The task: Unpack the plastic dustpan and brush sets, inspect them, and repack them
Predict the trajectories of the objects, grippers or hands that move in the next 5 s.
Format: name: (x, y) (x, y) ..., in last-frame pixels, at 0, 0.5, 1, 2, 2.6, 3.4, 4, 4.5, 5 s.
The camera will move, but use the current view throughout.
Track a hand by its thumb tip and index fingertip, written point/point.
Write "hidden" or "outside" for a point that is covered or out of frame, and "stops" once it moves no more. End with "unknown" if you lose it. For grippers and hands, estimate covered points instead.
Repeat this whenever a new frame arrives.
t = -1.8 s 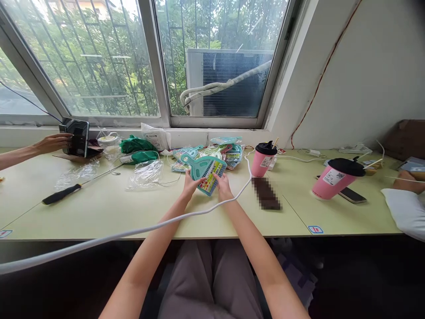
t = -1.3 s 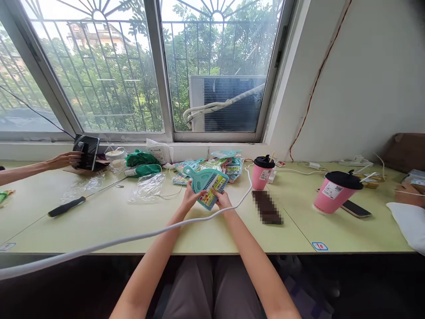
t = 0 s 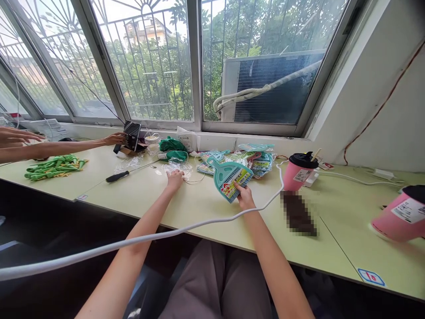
teal dustpan and brush set: (230, 178) (229, 176) (232, 178) (237, 177) (233, 180) (233, 172) (234, 175) (238, 175) (243, 174)
clear plastic bag: (174, 171) (185, 166) (207, 165) (212, 165) (212, 166) (215, 159) (213, 161) (219, 162) (225, 161)
left hand: (183, 178)/(185, 176) (191, 174)/(196, 170) (209, 172)/(215, 168) (219, 179)/(235, 172) (225, 179)/(235, 173) (227, 173)/(221, 157) (228, 182)/(223, 158) (229, 174)/(228, 165) (232, 180)/(232, 164)
right hand: (232, 181)/(236, 180) (233, 179)/(236, 178) (236, 182)/(238, 180) (238, 179)/(242, 180) (234, 184)/(236, 182) (236, 179)/(238, 176) (243, 175)/(240, 175) (242, 177)/(244, 177) (247, 176)/(248, 174)

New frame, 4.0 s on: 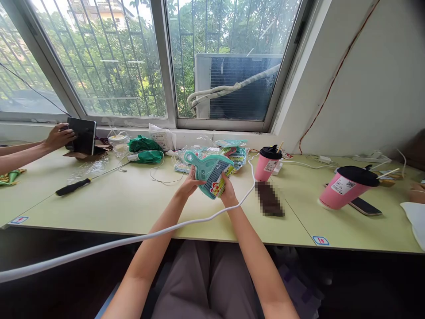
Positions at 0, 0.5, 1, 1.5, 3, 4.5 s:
teal dustpan and brush set: (212, 173) (216, 172) (220, 171) (218, 171) (212, 171) (201, 184)
clear plastic bag: (189, 160) (196, 161) (201, 159) (198, 162) (211, 160) (188, 172)
left hand: (206, 180)/(200, 156) (207, 172)/(206, 163) (211, 178)/(210, 162) (219, 185)/(206, 164) (205, 162)/(207, 154) (189, 180)/(196, 183)
right hand: (221, 171)/(218, 172) (220, 174)/(222, 173) (225, 172)/(225, 170) (224, 173)/(226, 173) (214, 176)/(211, 175) (200, 191)/(194, 188)

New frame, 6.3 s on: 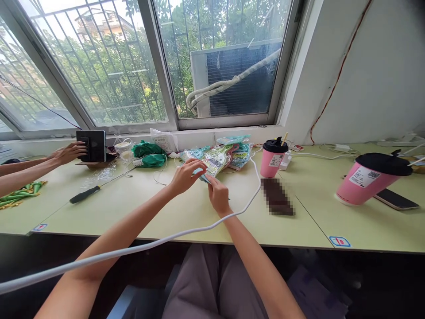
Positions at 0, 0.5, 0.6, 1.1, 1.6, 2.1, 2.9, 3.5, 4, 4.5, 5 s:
teal dustpan and brush set: (205, 177) (215, 177) (214, 178) (214, 176) (217, 175) (226, 170) (224, 172) (222, 178) stops
clear plastic bag: (191, 166) (191, 161) (188, 161) (184, 164) (198, 161) (209, 161) (211, 165) (211, 174) (213, 174) stops
left hand: (206, 171)/(207, 170) (194, 160)/(197, 161) (194, 164)/(197, 160) (175, 153)/(193, 152) (199, 161)/(216, 162) (218, 175)/(207, 164) (220, 174)/(222, 161) (222, 178)/(224, 169) (222, 176)/(227, 170) (221, 179)/(227, 173) (218, 178)/(219, 174)
right hand: (209, 182)/(204, 176) (224, 173)/(225, 173) (223, 174)/(225, 173) (224, 175)/(226, 173) (228, 173)/(227, 172) (241, 175)/(241, 171) (226, 176)/(231, 172) (229, 176)/(229, 173) (231, 174)/(227, 173) (225, 178)/(227, 173) (230, 175)/(231, 174)

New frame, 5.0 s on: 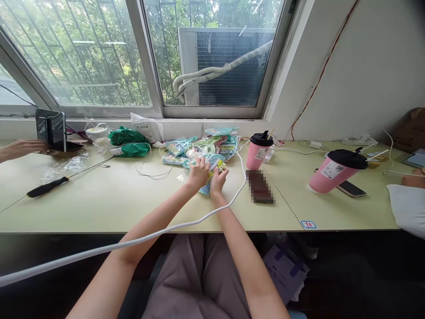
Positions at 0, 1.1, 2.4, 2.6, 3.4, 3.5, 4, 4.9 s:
teal dustpan and brush set: (209, 171) (201, 172) (191, 171) (191, 171) (189, 172) (188, 172) (186, 171) (206, 155)
clear plastic bag: (201, 168) (194, 172) (187, 173) (187, 173) (186, 174) (185, 173) (183, 172) (206, 157)
left hand: (205, 170)/(207, 166) (197, 174)/(204, 173) (204, 179)/(199, 175) (201, 179)/(197, 175) (194, 183)/(195, 179) (194, 183)/(195, 179) (194, 186)/(193, 174) (205, 176)/(204, 167)
right hand: (217, 167)/(218, 166) (211, 168)/(217, 168) (201, 172)/(204, 180) (200, 172)/(204, 181) (196, 177)/(199, 183) (195, 177)/(199, 183) (191, 176)/(198, 183) (210, 163)/(213, 171)

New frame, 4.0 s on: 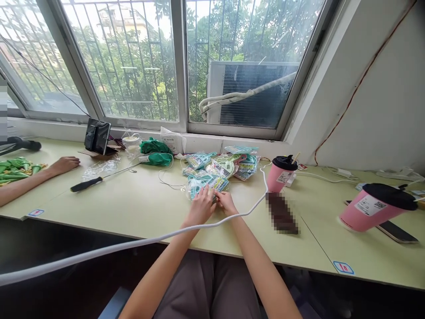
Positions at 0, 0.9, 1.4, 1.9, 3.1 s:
teal dustpan and brush set: (207, 184) (229, 172) (230, 175) (224, 177) (226, 182)
clear plastic bag: (204, 185) (229, 173) (230, 176) (224, 179) (226, 183)
left hand: (214, 201)/(214, 188) (227, 193)/(226, 183) (232, 204)/(229, 191) (218, 184)/(216, 179) (222, 193)/(219, 186)
right hand: (211, 190)/(218, 198) (232, 180)/(234, 188) (233, 183)/(238, 189) (229, 183)/(233, 190) (236, 183)/(239, 193)

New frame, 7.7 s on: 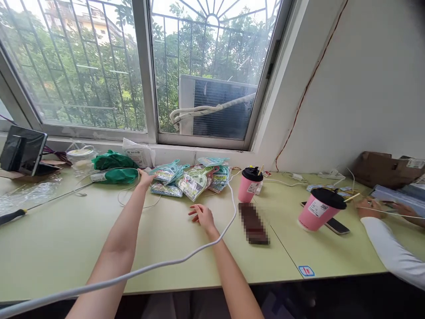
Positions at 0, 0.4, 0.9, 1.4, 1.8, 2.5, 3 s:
teal dustpan and brush set: (169, 173) (167, 174) (167, 174) (167, 174) (168, 175) (174, 206) (170, 253)
clear plastic bag: (169, 173) (167, 174) (167, 174) (167, 174) (168, 175) (174, 206) (170, 256)
left hand: (160, 172)/(143, 165) (162, 188)/(162, 187) (174, 217)/(176, 219) (166, 202)/(168, 203) (160, 180)/(162, 174) (182, 211)/(182, 204) (177, 214)/(172, 216)
right hand: (194, 205)/(190, 209) (194, 210)/(190, 210) (197, 216)/(192, 215) (195, 219)/(190, 220) (192, 219)/(187, 221) (208, 207)/(203, 206) (186, 243)/(185, 240)

